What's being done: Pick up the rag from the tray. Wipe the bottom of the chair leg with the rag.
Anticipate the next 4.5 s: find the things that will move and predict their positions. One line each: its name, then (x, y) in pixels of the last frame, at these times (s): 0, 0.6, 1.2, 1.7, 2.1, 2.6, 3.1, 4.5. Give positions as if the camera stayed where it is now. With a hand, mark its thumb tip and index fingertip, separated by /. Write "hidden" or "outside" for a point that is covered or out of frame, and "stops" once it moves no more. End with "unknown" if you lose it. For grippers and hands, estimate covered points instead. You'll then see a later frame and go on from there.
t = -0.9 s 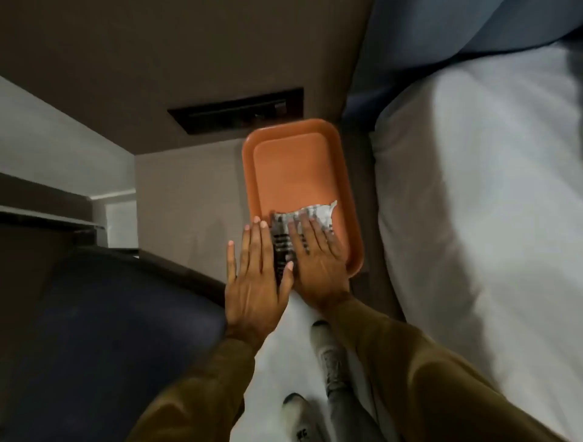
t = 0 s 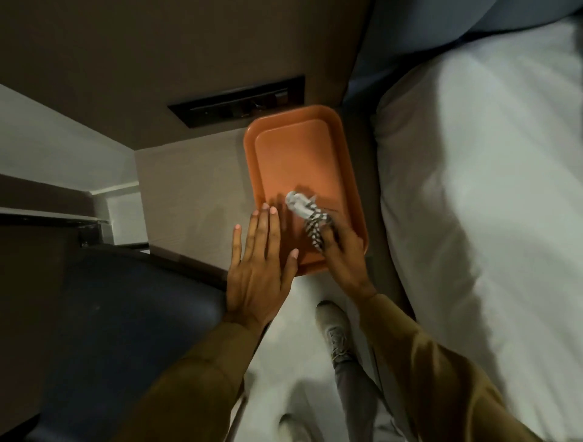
black and white checkered rag: (310, 217) (299, 416) outside outside outside outside (234, 433) outside
left hand: (294, 248)/(270, 209) outside/(205, 397) outside/(250, 433) outside/(254, 418) outside/(255, 414) stops
right hand: (323, 225)/(315, 212) (321, 428)/(314, 394) outside outside outside/(238, 436) outside/(244, 425) (244, 429)/(239, 414) outside

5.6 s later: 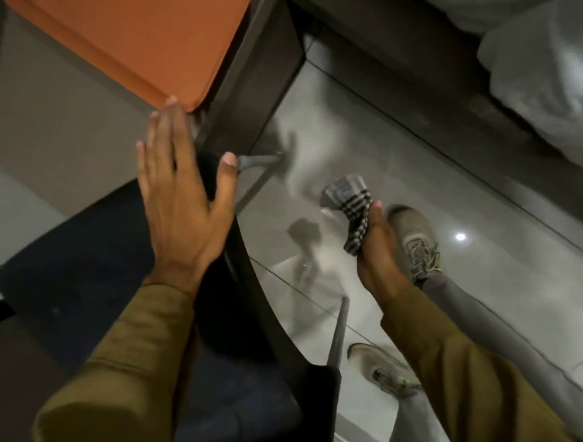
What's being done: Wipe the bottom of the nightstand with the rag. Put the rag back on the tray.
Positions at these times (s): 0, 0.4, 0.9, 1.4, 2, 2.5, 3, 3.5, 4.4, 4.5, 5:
black and white checkered rag: (353, 209) (223, 142) (224, 136) (230, 134) (227, 128) (229, 136) (246, 140) (253, 144) (219, 60) (182, 26) outside
left hand: (222, 153)/(169, 104) (209, 132)/(177, 108) (221, 133)/(185, 113) (226, 131)/(185, 111) (221, 135)/(182, 111) (217, 131)/(183, 115) (211, 132)/(183, 118) (209, 133)/(184, 119) (124, 124)/(154, 112) (111, 82)/(140, 60) (137, 3)/(67, 6)
right hand: (376, 201)/(350, 203) (223, 157)/(217, 124) (228, 149)/(230, 126) (231, 153)/(227, 139) (224, 153)/(232, 126) (235, 148)/(225, 123) (240, 140)/(242, 121) (243, 140)/(256, 136) (239, 10)/(211, 30) outside outside

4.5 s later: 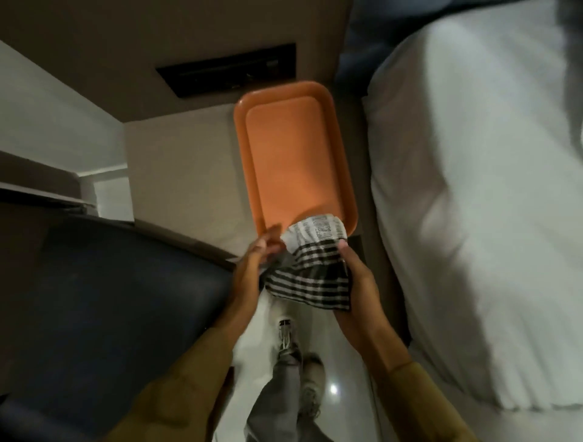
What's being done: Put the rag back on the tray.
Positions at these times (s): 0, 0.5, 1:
black and white checkered rag: (311, 262) (310, 208) (299, 199)
left hand: (261, 239)/(279, 235) (300, 217)/(271, 182) (287, 223)/(278, 191)
right hand: (335, 246)/(316, 243) (336, 195)/(333, 177) (322, 213)/(322, 189)

